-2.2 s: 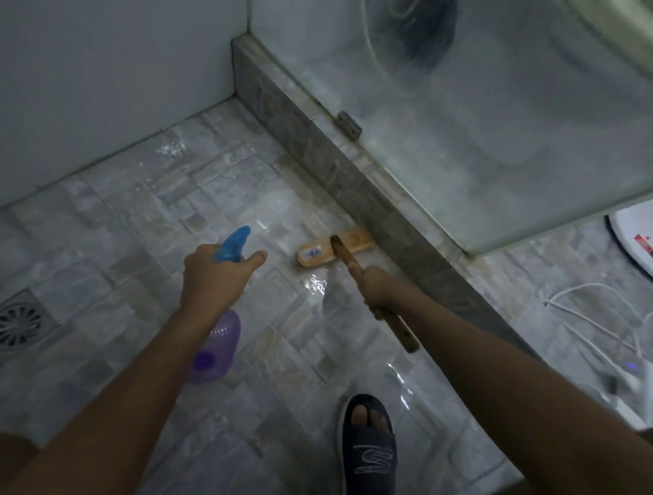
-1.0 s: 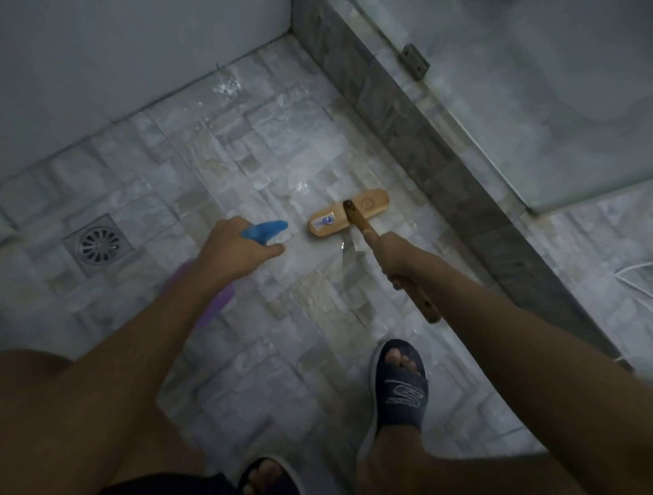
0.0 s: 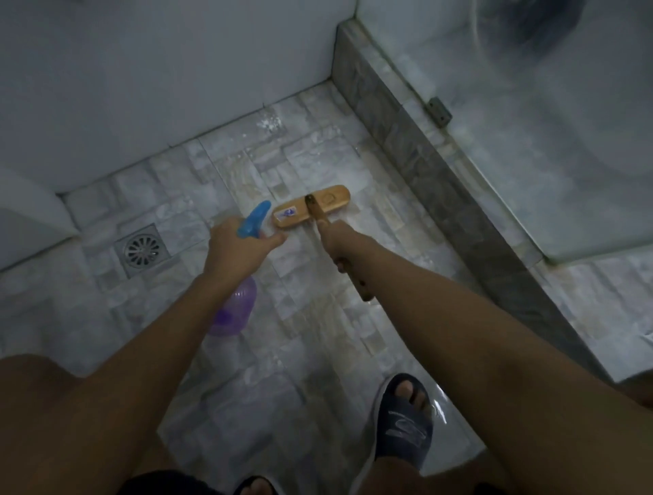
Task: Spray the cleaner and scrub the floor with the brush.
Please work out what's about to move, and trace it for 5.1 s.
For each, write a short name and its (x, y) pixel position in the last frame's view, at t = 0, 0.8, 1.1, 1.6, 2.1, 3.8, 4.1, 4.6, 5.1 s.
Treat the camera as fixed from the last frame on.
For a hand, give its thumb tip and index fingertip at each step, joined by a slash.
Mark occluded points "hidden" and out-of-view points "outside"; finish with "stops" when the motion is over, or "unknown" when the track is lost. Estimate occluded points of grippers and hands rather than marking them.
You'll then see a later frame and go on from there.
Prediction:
purple spray bottle with blue nozzle: (239, 294) (296, 205) (288, 195) (254, 198) (223, 220) (207, 218) (216, 218) (239, 216) (228, 196)
wooden scrub brush with handle: (318, 213) (362, 161) (367, 165) (299, 100) (273, 119) (295, 98) (251, 115) (315, 138) (360, 150)
left hand: (285, 231)/(263, 241) (312, 133)/(298, 145) (304, 119)/(285, 139) (262, 132)/(254, 147) (228, 146)/(217, 170) (211, 150)/(201, 169) (214, 147)/(204, 167) (244, 146)/(234, 167) (257, 143)/(257, 136)
right hand: (322, 219)/(326, 241) (389, 186)/(370, 169) (375, 169)/(382, 191) (304, 107)/(310, 125) (280, 137)/(288, 144) (300, 114)/(306, 127) (264, 130)/(268, 142) (320, 145)/(329, 165) (370, 157)/(375, 175)

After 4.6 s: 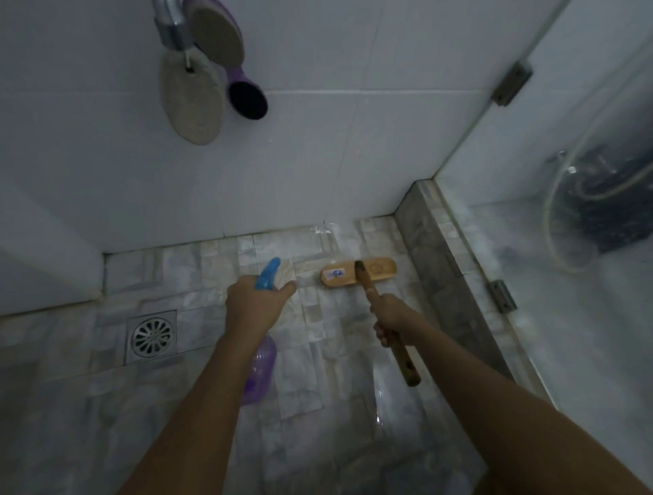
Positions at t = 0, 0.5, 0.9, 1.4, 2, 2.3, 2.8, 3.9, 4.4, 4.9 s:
purple spray bottle with blue nozzle: (263, 352) (260, 330) (309, 362) (320, 348) (325, 341) (308, 338) (267, 331) (246, 338) (237, 345) (211, 378)
wooden scrub brush with handle: (365, 281) (409, 308) (406, 315) (405, 315) (400, 299) (385, 251) (346, 235) (369, 229) (374, 229) (298, 258)
left hand: (295, 279)/(277, 295) (309, 282)/(311, 274) (341, 285)/(328, 308) (364, 279)/(346, 293) (368, 279)/(348, 291) (339, 269)/(320, 283) (297, 253)/(277, 268) (280, 261)/(260, 276) (273, 269)/(251, 283) (241, 289)/(224, 309)
right hand: (369, 290)/(372, 312) (418, 319)/(419, 339) (413, 322)/(417, 344) (411, 323)/(415, 342) (403, 307)/(407, 323) (390, 268)/(384, 278) (357, 251)/(355, 259) (374, 252)/(376, 257) (375, 251)/(375, 249) (308, 278)/(306, 272)

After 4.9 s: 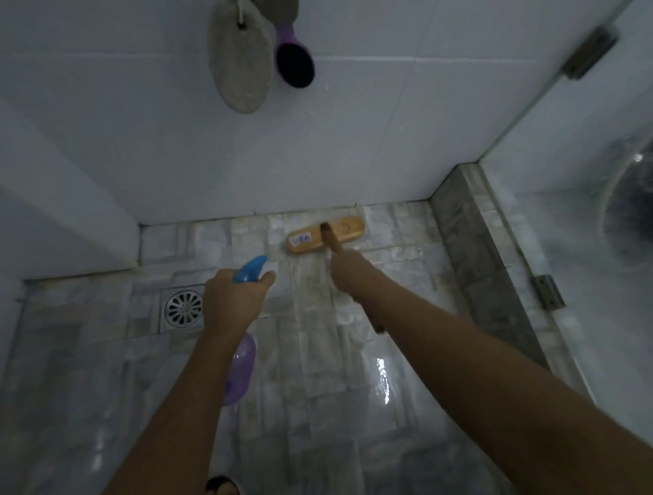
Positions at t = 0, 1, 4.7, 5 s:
purple spray bottle with blue nozzle: (243, 353) (209, 368) (314, 322) (301, 333)
wooden scrub brush with handle: (331, 240) (295, 256) hidden (397, 246)
left hand: (274, 268)/(257, 287) (235, 272)/(212, 300) (351, 246)/(331, 264) (327, 244)/(315, 266)
right hand: (340, 260)/(337, 254) (298, 277)/(299, 278) unknown

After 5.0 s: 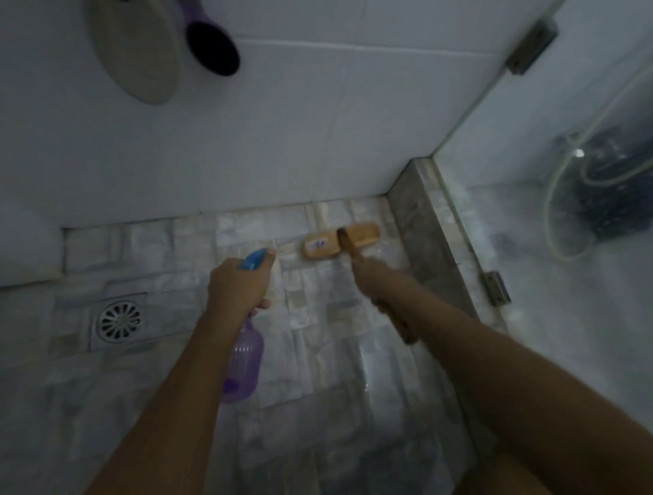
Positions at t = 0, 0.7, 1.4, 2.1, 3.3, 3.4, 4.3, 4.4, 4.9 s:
purple spray bottle with blue nozzle: (246, 345) (120, 394) (32, 456) outside outside outside outside outside outside
wooden scrub brush with handle: (349, 246) (231, 292) (156, 286) (148, 370) outside outside outside outside (215, 351)
left hand: (272, 247)/(261, 271) (121, 279)/(121, 317) (20, 332)/(12, 381) outside outside outside outside outside (131, 409)/(115, 411)
right hand: (356, 260)/(358, 274) (248, 314)/(258, 319) (175, 301)/(189, 307) (167, 387)/(171, 377) outside outside outside/(16, 384) (3, 393)/(55, 383) (230, 368)/(244, 368)

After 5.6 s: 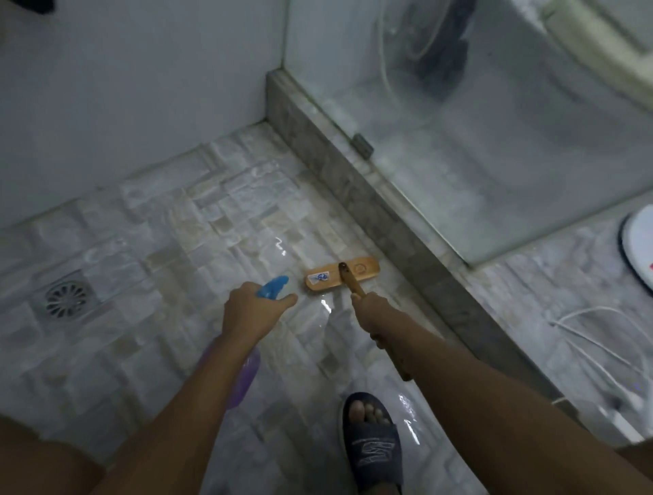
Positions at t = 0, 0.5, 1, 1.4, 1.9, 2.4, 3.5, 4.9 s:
purple spray bottle with blue nozzle: (247, 362) (269, 337) (251, 320) (259, 330) (268, 342) (261, 329) (214, 308) hidden
wooden scrub brush with handle: (350, 281) (358, 272) (326, 230) (350, 285) (369, 299) (349, 268) (272, 224) outside
left hand: (300, 293)/(273, 302) (318, 266)/(295, 285) (296, 245)/(276, 265) (309, 258)/(286, 275) (324, 275)/(301, 289) (308, 262)/(287, 278) (249, 244)/(229, 259) unknown
right hand: (354, 292)/(361, 312) (363, 282)/(368, 294) (332, 241)/(334, 254) (359, 301)/(360, 315) (380, 313)/(385, 324) (357, 280)/(363, 296) (285, 238)/(289, 246) outside/(193, 12)

